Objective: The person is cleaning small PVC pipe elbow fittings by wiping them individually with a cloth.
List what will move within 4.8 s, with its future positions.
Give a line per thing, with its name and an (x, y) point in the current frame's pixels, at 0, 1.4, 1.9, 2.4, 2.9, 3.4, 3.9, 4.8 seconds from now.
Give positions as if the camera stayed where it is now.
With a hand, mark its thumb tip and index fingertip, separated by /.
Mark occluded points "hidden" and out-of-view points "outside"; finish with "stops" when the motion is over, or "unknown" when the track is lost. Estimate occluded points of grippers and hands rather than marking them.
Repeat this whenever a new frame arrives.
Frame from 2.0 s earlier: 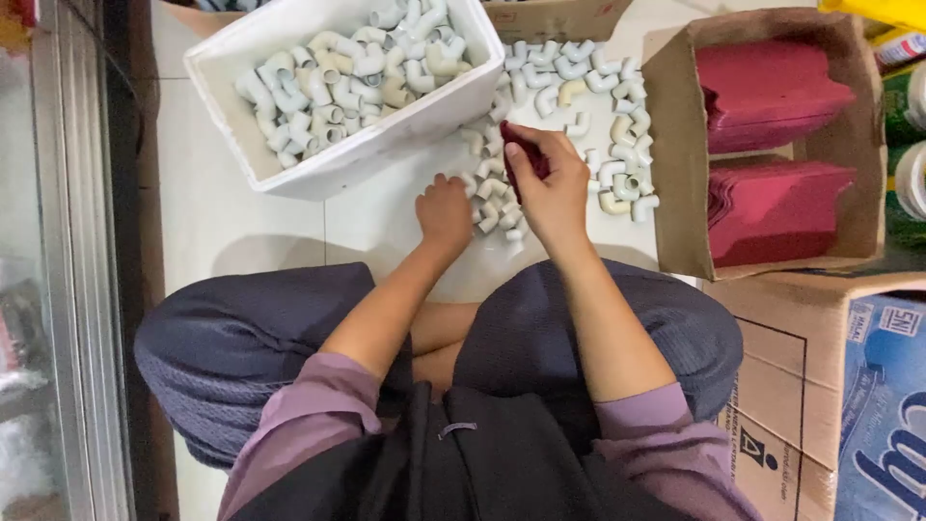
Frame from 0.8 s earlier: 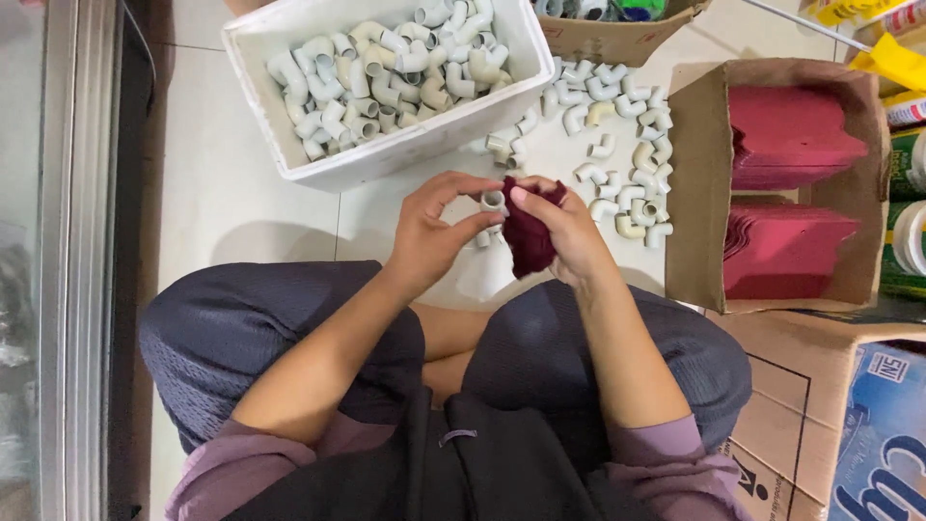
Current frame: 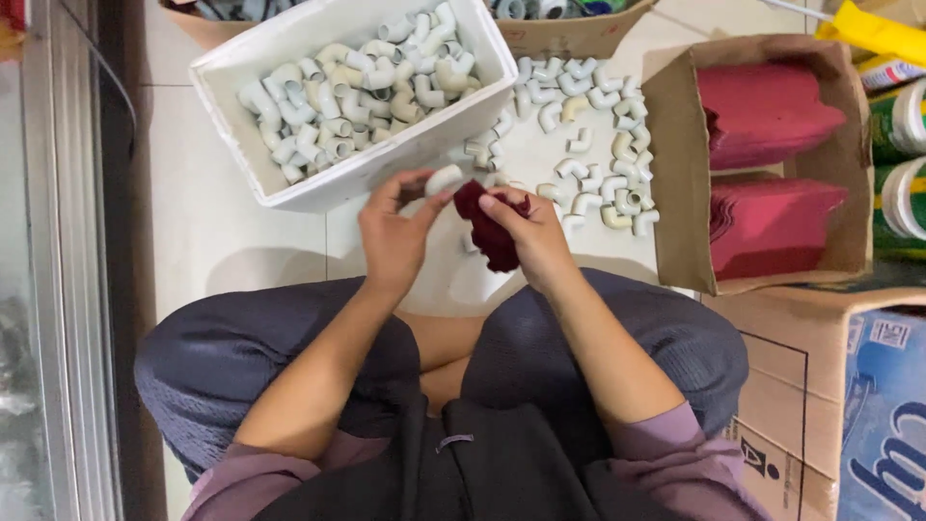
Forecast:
maroon cloth: (491, 227) (572, 176) (522, 178) (503, 233) (509, 223) (506, 233) (515, 216) (579, 175)
white PVC elbow: hidden hidden (490, 186) (471, 203) (475, 188) (471, 196) (485, 200) (412, 116)
left hand: (451, 193)/(433, 171) (481, 213)/(492, 200) (472, 178)/(476, 190) (478, 202)/(474, 190) (480, 208)/(475, 184) (458, 193)/(473, 182) (478, 204)/(467, 198) (377, 113)/(438, 126)
right hand: (481, 200)/(478, 198) (588, 143)/(579, 139) (522, 167)/(529, 153) (506, 197)/(489, 184) (473, 219)/(491, 196) (474, 236)/(480, 222) (484, 218)/(495, 209) (587, 155)/(587, 141)

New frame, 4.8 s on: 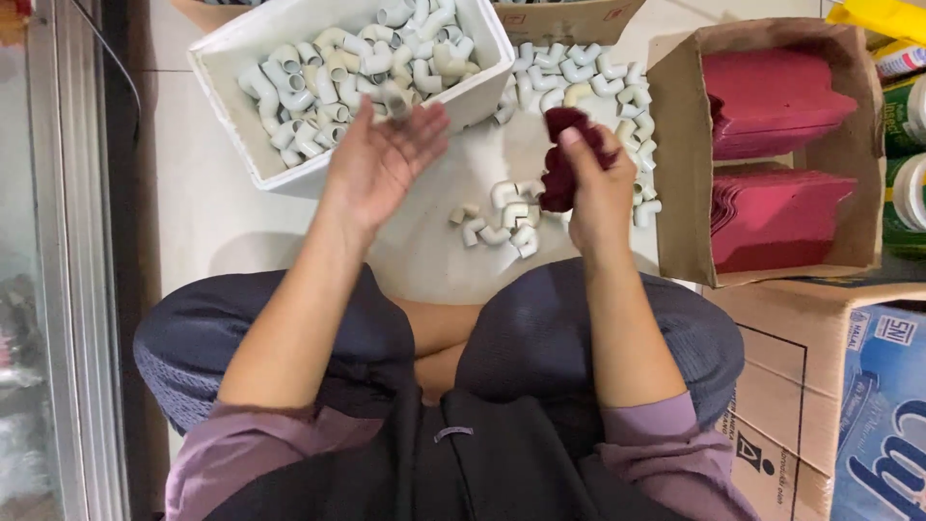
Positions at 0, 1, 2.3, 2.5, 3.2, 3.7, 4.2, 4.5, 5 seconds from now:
maroon cloth: (564, 159) (461, 176) (469, 184) (466, 186) (473, 189) (470, 187) (464, 196) (529, 174) (546, 173)
left hand: (359, 96)/(422, 110) (463, 181)/(460, 176) (441, 178)/(451, 177) (441, 172)/(450, 172) (452, 181)/(463, 171) (439, 177)/(464, 174) (425, 165)/(449, 163) (308, 92)/(362, 83) (455, 246)/(453, 239)
right hand: (572, 138)/(574, 124) (442, 201)/(445, 150) (468, 194)/(449, 172) (462, 191)/(441, 183) (458, 205)/(455, 170) (457, 201)/(453, 164) (459, 196)/(458, 164) (539, 157)/(531, 144) (556, 140)/(544, 132)

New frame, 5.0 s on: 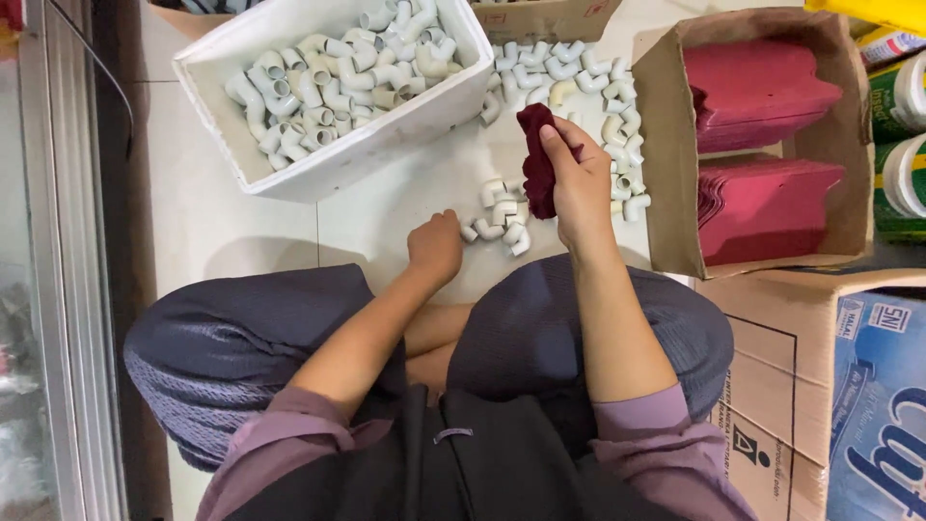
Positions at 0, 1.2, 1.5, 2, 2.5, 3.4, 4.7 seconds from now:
maroon cloth: (538, 159) (485, 193) (477, 202) (471, 188) (458, 195) (464, 213) (531, 156)
white PVC elbow: (466, 229) (437, 184) (436, 198) (443, 192) (430, 177) (427, 179) hidden
left hand: (450, 237)/(447, 230) (451, 200)/(441, 173) (448, 200)/(448, 185) (458, 202)/(450, 177) (443, 181)/(449, 187) (445, 187)/(437, 164) (488, 237)/(476, 225)
right hand: (547, 126)/(535, 118) (496, 149)/(477, 143) (461, 183)/(466, 187) (457, 192)/(462, 178) (444, 204)/(448, 180) (484, 180)/(458, 178) (518, 164)/(531, 133)

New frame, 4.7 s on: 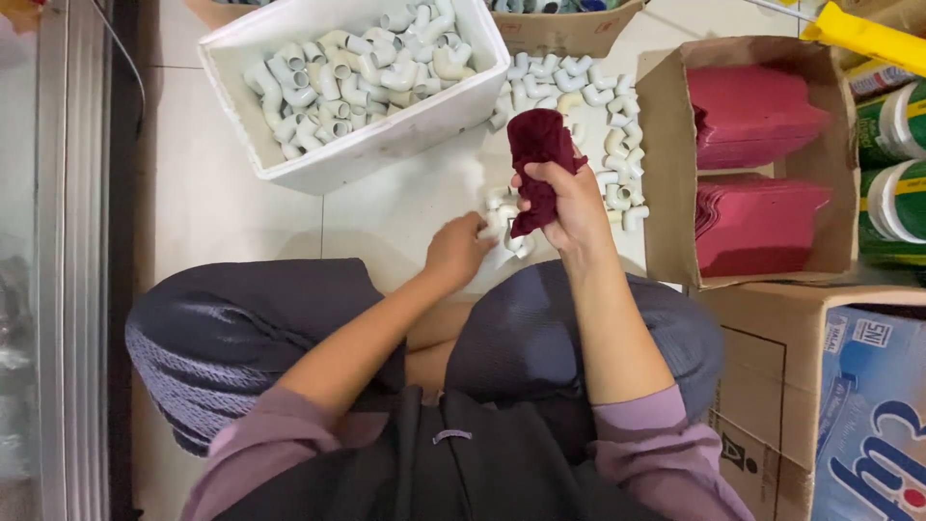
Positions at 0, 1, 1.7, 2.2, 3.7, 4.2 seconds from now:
maroon cloth: (540, 162) (492, 203) (483, 213) (481, 201) (489, 166) (488, 205)
white PVC elbow: (489, 229) (462, 193) (459, 188) (463, 227) hidden hidden
white PVC elbow: hidden hidden hidden hidden (468, 174) (449, 189)
left hand: (492, 242)/(481, 229) (444, 190)/(464, 195) (446, 181)/(459, 171) (461, 212)/(472, 210) (484, 180)/(468, 173) (456, 200)/(452, 173)
right hand: (527, 169)/(540, 141) (469, 208)/(472, 186) (455, 208)/(469, 210) (454, 225)/(457, 190) (485, 158)/(488, 147) (464, 192)/(467, 175)

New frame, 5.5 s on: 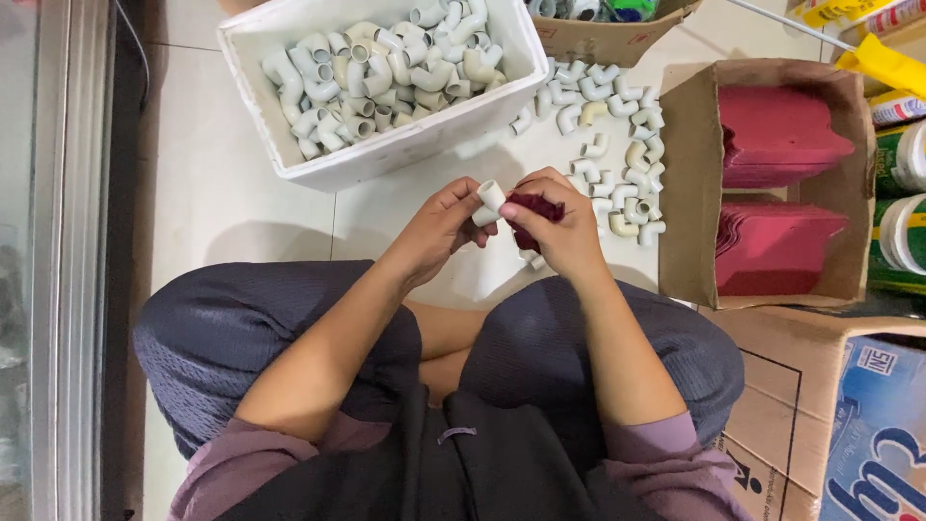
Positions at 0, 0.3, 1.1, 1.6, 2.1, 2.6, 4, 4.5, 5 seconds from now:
maroon cloth: (532, 217) (520, 196) (517, 219) (611, 171) (604, 172) (525, 176) (525, 211) (510, 214) (497, 188)
white PVC elbow: (489, 203) (492, 204) (481, 182) hidden hidden hidden hidden hidden hidden
white PVC elbow: hidden hidden hidden (544, 227) (529, 228) (501, 185) (491, 184) (495, 183) hidden
left hand: (480, 190)/(490, 202) (485, 193)/(485, 204) (486, 188)/(465, 164) (492, 82)/(485, 59) (518, 239)/(508, 230) (497, 205)/(482, 186) (477, 193)/(489, 184) (497, 201)/(483, 179) (493, 207)/(485, 190)
right hand: (498, 213)/(509, 203) (493, 207)/(512, 176) (501, 205)/(489, 203) (650, 144)/(620, 136) (635, 137)/(616, 142) (531, 169)/(526, 154) (493, 213)/(506, 190) (501, 200)/(491, 209) (483, 199)/(478, 180)

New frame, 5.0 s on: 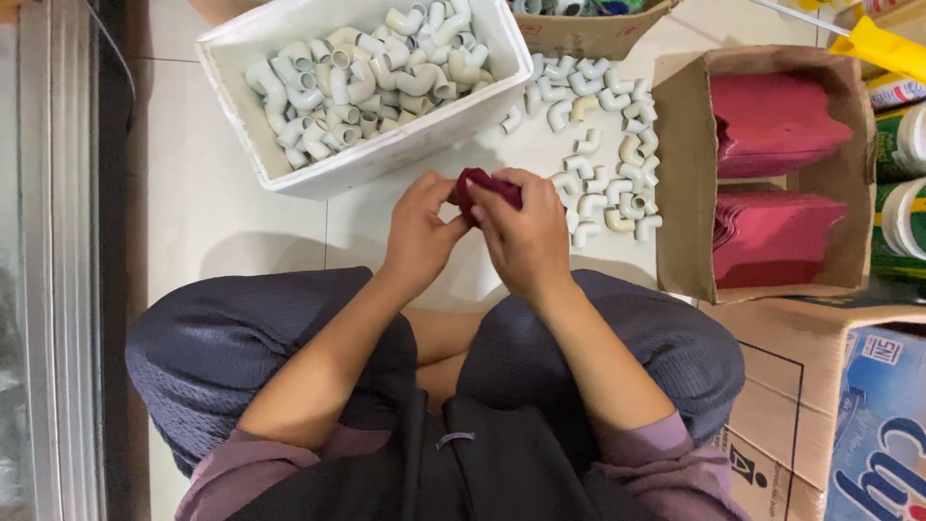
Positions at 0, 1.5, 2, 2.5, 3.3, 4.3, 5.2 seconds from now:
maroon cloth: (486, 192) (738, 166) (723, 163) (719, 164) (668, 162) (644, 159) (506, 231)
yellowish PVC elbow: (584, 107) (584, 107) (586, 122) (513, 175) (513, 175) hidden hidden
bunch of white PVC elbows: (622, 171) (622, 171) (638, 139) (514, 180) stops
left hand: (485, 212)/(476, 195) (553, 230)/(557, 203) (645, 184)/(649, 131) (621, 236)/(620, 196) (519, 207)/(522, 215) (531, 191)/(521, 189) (483, 194)/(483, 180)
right hand: (473, 204)/(468, 186) (743, 143)/(771, 134) (731, 149)/(754, 137) (724, 148)/(746, 137) (672, 143)/(696, 132) (648, 138)/(661, 134) (504, 204)/(494, 192)

